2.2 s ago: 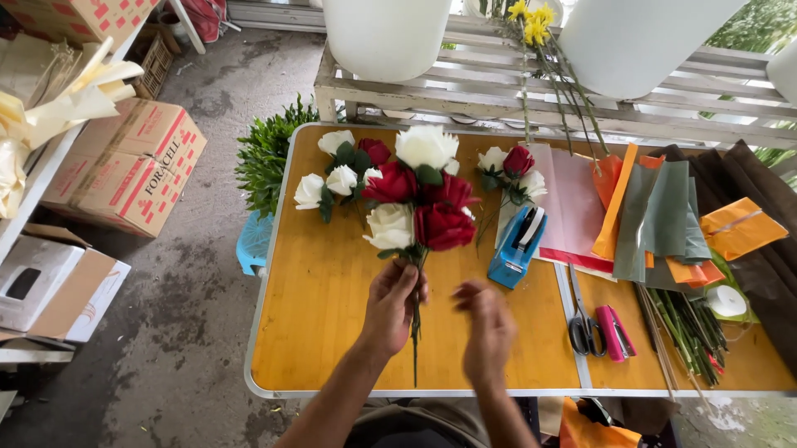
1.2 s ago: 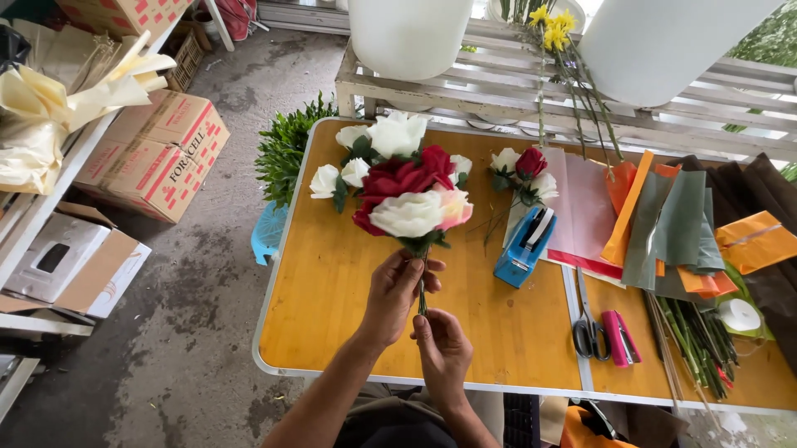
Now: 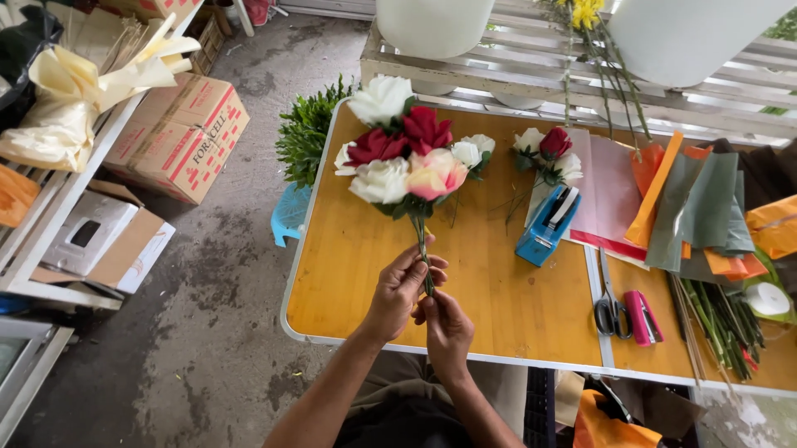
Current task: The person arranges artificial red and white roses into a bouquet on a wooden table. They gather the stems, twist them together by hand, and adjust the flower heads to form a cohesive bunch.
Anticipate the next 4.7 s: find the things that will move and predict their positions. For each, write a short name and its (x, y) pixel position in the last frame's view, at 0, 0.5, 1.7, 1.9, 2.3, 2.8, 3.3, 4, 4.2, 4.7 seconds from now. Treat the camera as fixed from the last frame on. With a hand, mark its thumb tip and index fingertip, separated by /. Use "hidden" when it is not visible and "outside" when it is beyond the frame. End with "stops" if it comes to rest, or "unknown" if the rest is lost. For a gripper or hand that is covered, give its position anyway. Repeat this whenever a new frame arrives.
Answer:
bouquet of red and white roses: (401, 159) (429, 130) (429, 154) (401, 137) (310, 148) (327, 153) (309, 173) (320, 181) (322, 178) (326, 180)
red artificial rose: (555, 142) (555, 142) (555, 142) (555, 142) (555, 142) (555, 142) (555, 142) (555, 142) (555, 142) (527, 151)
left hand: (422, 265)/(433, 242) (438, 225)/(445, 210) (433, 218)/(441, 211) (415, 219)/(419, 207) (364, 239)/(364, 225) (371, 246)/(374, 232) (354, 260)/(359, 249) (362, 269)/(366, 258) stops
right hand: (426, 302)/(423, 295) (431, 270)/(428, 257) (430, 259)/(421, 254) (422, 266)/(413, 256) (416, 268)/(410, 258) (430, 261)/(426, 254) (516, 232)/(528, 217) (438, 213)/(444, 207) (497, 193)/(505, 186) (499, 212)/(501, 204)

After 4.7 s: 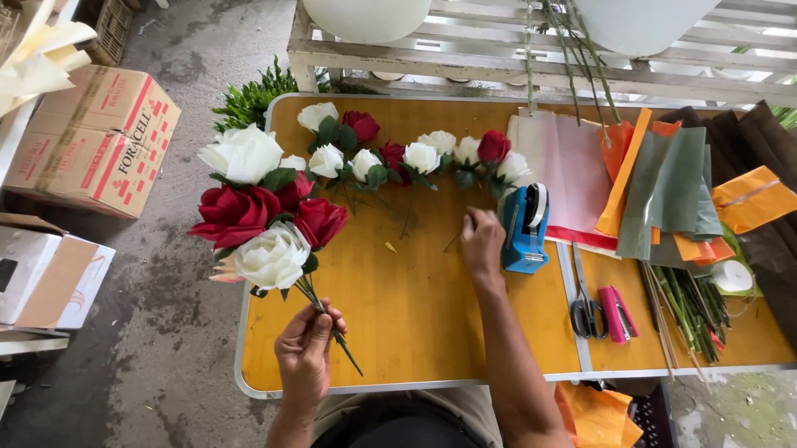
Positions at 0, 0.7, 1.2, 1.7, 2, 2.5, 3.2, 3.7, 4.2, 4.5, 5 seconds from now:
bouquet of red and white roses: (265, 221) (265, 222) (236, 214) (263, 210) (285, 205) (315, 172) (378, 115) (358, 108) (382, 125) (369, 130) (396, 130)
red artificial rose: (493, 147) (508, 184) (460, 239) (460, 241) (458, 239) (457, 238) (450, 243) (459, 232) (479, 230) (478, 237) (439, 242)
left hand: (327, 320)/(330, 303) (324, 322)/(328, 306) (308, 317)/(312, 301) (326, 316)/(331, 300) (337, 313)/(340, 296) (345, 289)/(354, 269) (371, 237)/(376, 218) (381, 244)/(387, 223) (395, 261)/(407, 241) (400, 261)/(401, 243) (413, 266)/(409, 251)
right hand: (469, 217)/(471, 206) (468, 266)/(475, 252) (447, 305)/(451, 289) (447, 303)/(448, 288) (449, 301)/(449, 288) (451, 302)/(449, 291) (448, 302)/(447, 292) (454, 300)/(450, 287) (449, 303)/(448, 286) (448, 307)/(446, 291) (441, 300)/(444, 294)

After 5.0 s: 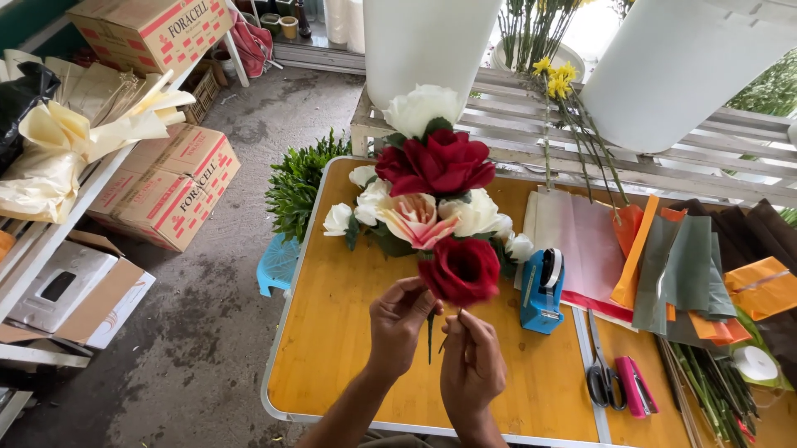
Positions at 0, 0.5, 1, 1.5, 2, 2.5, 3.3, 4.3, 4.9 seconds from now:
bouquet of red and white roses: (432, 184) (428, 190) (422, 195) (417, 195) (433, 190) (441, 201) (415, 210) (408, 221) (335, 233)
red artificial rose: (461, 270) (476, 253) (476, 249) (477, 249) (479, 246) (484, 253) (405, 269) (356, 261) (289, 279)
left hand: (435, 297)/(433, 284) (439, 305)/(438, 290) (440, 306)/(439, 288) (438, 303)/(436, 286) (442, 296)/(435, 274) (442, 301)/(441, 280) (400, 305)/(391, 288) (400, 328)/(410, 320) (349, 322)/(354, 315)
right hand: (458, 326)/(461, 321) (456, 316)/(464, 310) (446, 311)/(452, 302) (443, 303)/(449, 291) (447, 292)/(442, 278) (443, 288)/(443, 278) (399, 292)/(390, 308) (399, 301)/(398, 299) (393, 328)/(389, 319)

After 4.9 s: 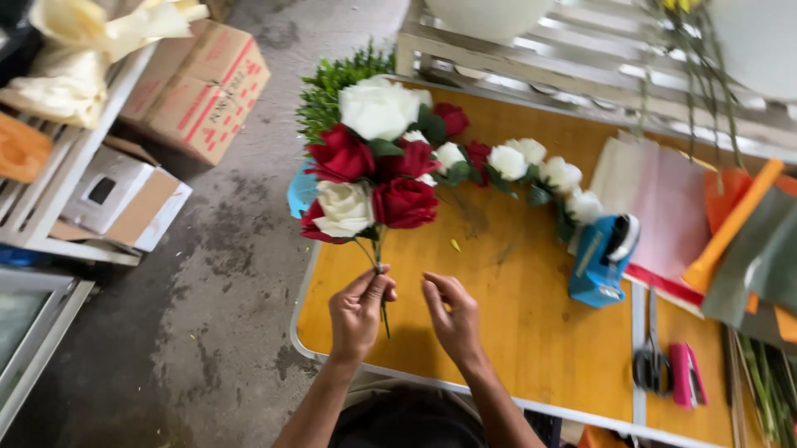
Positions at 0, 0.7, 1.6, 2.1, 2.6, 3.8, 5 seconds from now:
bouquet of red and white roses: (374, 174) (397, 148) (343, 153) (304, 190) (356, 168) (430, 130) (442, 141)
red artificial rose: (320, 223) (369, 188) (299, 210) (270, 248) (300, 222) (363, 185) (374, 188)
white artificial rose: (507, 162) (507, 162) (507, 162) (507, 162) (546, 175) (484, 205) (505, 211)
left hand: (383, 276)/(389, 268) (405, 282)/(419, 281) (380, 261)/(387, 251) (350, 288)/(358, 278) (371, 278)/(379, 268) (435, 256)/(449, 253) (439, 262)/(453, 257)
right hand: (429, 284)/(426, 273) (441, 303)/(437, 294) (445, 294)/(436, 292) (477, 206)/(478, 198) (511, 221)/(521, 220) (452, 267)/(457, 252) (451, 263)/(455, 254)

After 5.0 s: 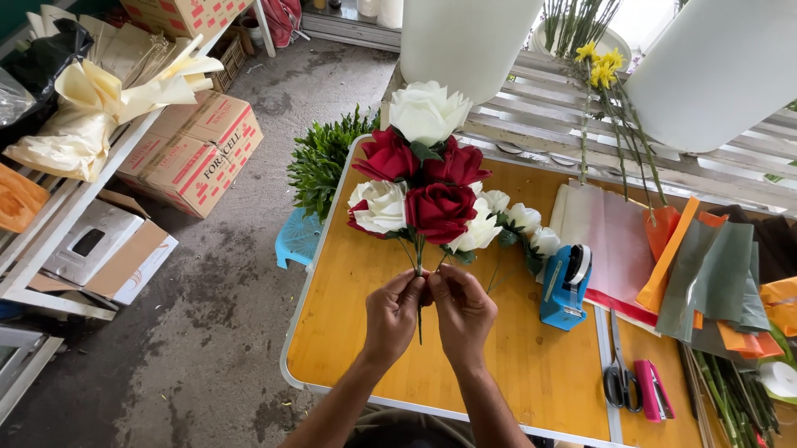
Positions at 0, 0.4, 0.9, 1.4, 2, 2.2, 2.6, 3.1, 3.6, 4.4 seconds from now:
bouquet of red and white roses: (421, 180) (431, 181) (443, 181) (442, 183) (450, 185) (442, 190) (455, 201) (455, 200) (447, 201) (452, 208)
red artificial rose: (365, 219) (371, 219) (384, 222) (382, 223) (392, 224) (384, 224) (395, 231) (401, 229) (399, 237) (406, 248)
white artificial rose: (473, 229) (478, 233) (483, 239) (483, 242) (481, 245) (473, 247) (486, 263) (486, 256) (483, 249) (493, 252)
left hand: (422, 281)/(434, 278) (427, 282)/(436, 274) (429, 284)/(440, 277) (426, 287)/(438, 276) (431, 289)/(442, 285) (425, 289)/(437, 287) (431, 298)/(446, 302) (431, 299)/(447, 301) (445, 299)/(454, 302) (456, 311)/(465, 313)
right hand: (433, 281)/(436, 273) (436, 281)/(437, 277) (435, 281)/(436, 278) (436, 282)/(437, 279) (444, 287)/(440, 276) (439, 289)/(437, 276) (440, 288)/(433, 286) (446, 284)/(436, 297) (447, 282)/(440, 296) (462, 293)/(455, 289)

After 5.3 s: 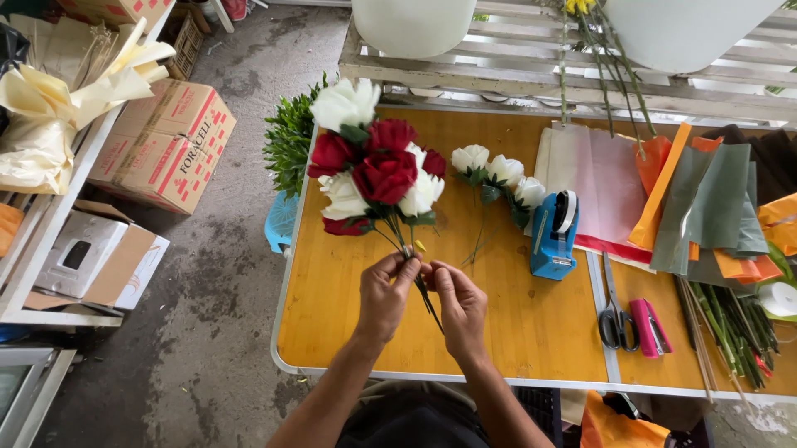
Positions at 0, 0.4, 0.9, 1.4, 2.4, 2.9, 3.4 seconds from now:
bouquet of red and white roses: (374, 168) (380, 168) (390, 181) (398, 193) (426, 209) (426, 214) (435, 222)
red artificial rose: (345, 224) (361, 228) (367, 243) (379, 254) (408, 275) (421, 282) (439, 280)
white artificial rose: (421, 190) (433, 201) (438, 206) (451, 218) (480, 232) (480, 229) (484, 224)
left hand: (416, 258)/(425, 258) (427, 259)/(433, 254) (443, 276)/(445, 278) (451, 272)/(455, 275) (476, 277)/(481, 285) (489, 279)/(495, 280) (481, 303)/(511, 272)
right hand: (438, 268)/(426, 258) (426, 271)/(417, 267) (441, 287)/(428, 283) (460, 295)/(449, 291) (478, 299)/(482, 286) (494, 294)/(493, 285) (509, 293)/(511, 279)

